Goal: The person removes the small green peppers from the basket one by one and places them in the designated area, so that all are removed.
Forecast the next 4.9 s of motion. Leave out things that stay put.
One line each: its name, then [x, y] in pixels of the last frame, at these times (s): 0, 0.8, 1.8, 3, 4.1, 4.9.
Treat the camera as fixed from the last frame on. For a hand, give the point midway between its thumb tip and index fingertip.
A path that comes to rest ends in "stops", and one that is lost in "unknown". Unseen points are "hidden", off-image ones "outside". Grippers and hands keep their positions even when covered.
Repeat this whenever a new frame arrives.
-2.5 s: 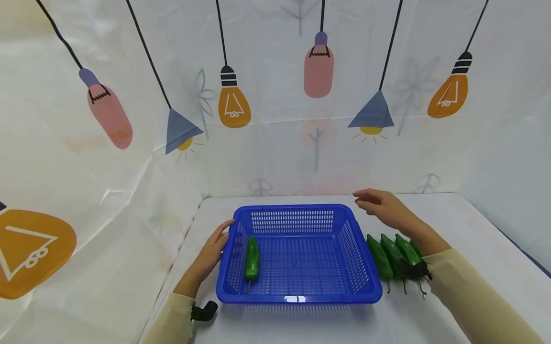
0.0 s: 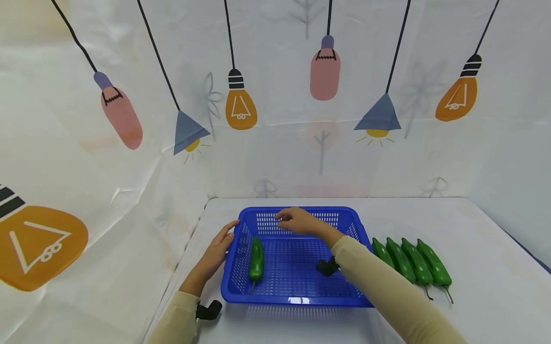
small green pepper: [257, 260] [257, 260] [262, 259] [281, 238] [306, 229] [333, 223]
right hand: [276, 225] [262, 244] [258, 248] [277, 227] [304, 216] [334, 210]

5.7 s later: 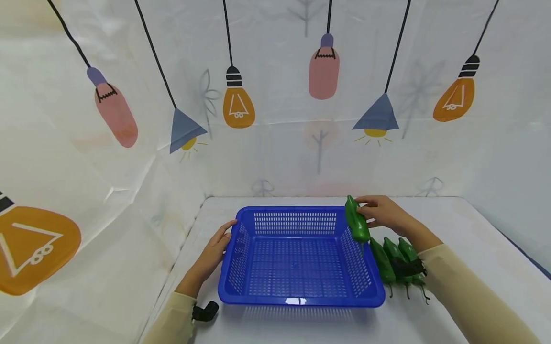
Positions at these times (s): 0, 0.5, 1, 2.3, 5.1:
small green pepper: [356, 220] [373, 221] [385, 224] [420, 238] [447, 263]
right hand: [358, 207] [375, 208] [390, 212] [427, 227] [455, 249]

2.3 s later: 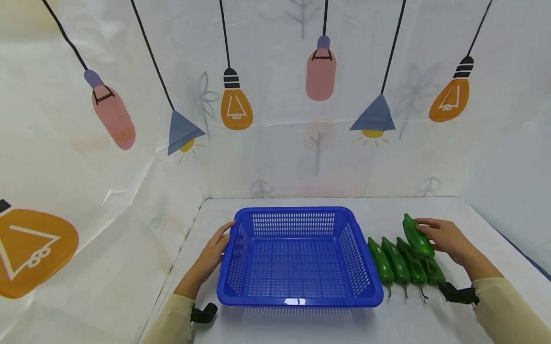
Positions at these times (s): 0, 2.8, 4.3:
small green pepper: [418, 237] [444, 261] [445, 266]
left hand: [231, 230] [231, 230] [220, 220]
right hand: [425, 226] [452, 248] [418, 227]

